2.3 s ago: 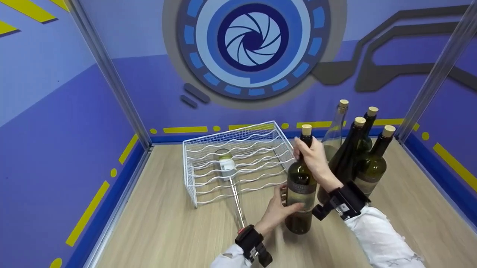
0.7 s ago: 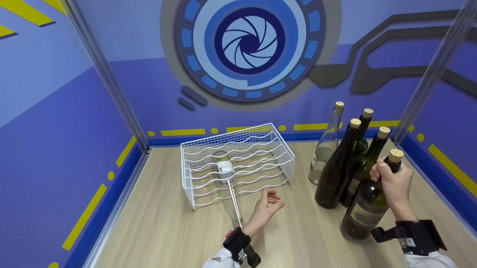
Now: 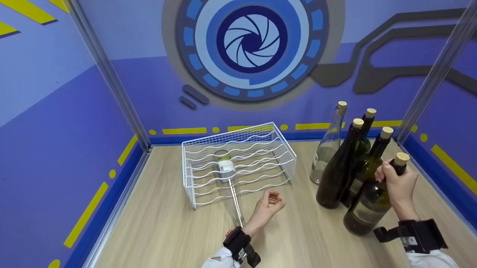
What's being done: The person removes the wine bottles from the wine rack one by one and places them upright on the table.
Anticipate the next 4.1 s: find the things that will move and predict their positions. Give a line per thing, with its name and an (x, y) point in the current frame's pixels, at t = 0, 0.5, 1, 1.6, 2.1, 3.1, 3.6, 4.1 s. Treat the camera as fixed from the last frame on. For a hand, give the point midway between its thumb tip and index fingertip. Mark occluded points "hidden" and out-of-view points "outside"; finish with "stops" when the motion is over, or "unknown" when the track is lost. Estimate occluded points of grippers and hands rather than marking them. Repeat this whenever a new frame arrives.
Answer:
left hand: (284, 201) (284, 202) (285, 201) (286, 201) (276, 187) (190, 169) (187, 176) (187, 176)
right hand: (384, 169) (384, 167) (381, 164) (407, 151) (333, 171) (285, 204) (271, 205) (249, 212)

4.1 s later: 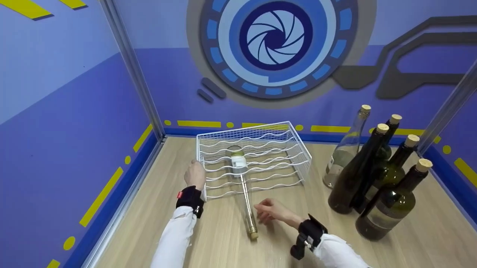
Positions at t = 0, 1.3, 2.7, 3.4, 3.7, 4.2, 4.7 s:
clear glass wine bottle with label: (242, 181) (242, 181) (251, 191) (258, 197) (263, 196) (269, 195) (274, 196)
right hand: (259, 210) (245, 209) (275, 221) (296, 220) (305, 215) (315, 208) (321, 207)

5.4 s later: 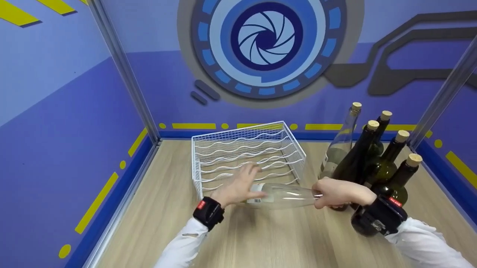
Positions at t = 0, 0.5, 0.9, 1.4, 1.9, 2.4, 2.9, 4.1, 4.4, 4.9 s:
clear glass wine bottle with label: (274, 196) (273, 200) (271, 201) (271, 205) (277, 186) (277, 182) (288, 187) (300, 193) (311, 191) (335, 196)
left hand: (266, 183) (276, 203) (273, 205) (273, 209) (269, 200) (281, 192) (295, 194) (299, 198) (294, 198) (290, 199)
right hand: (322, 205) (322, 208) (319, 210) (311, 206) (321, 142) (314, 143) (300, 137) (299, 149) (312, 151) (340, 158)

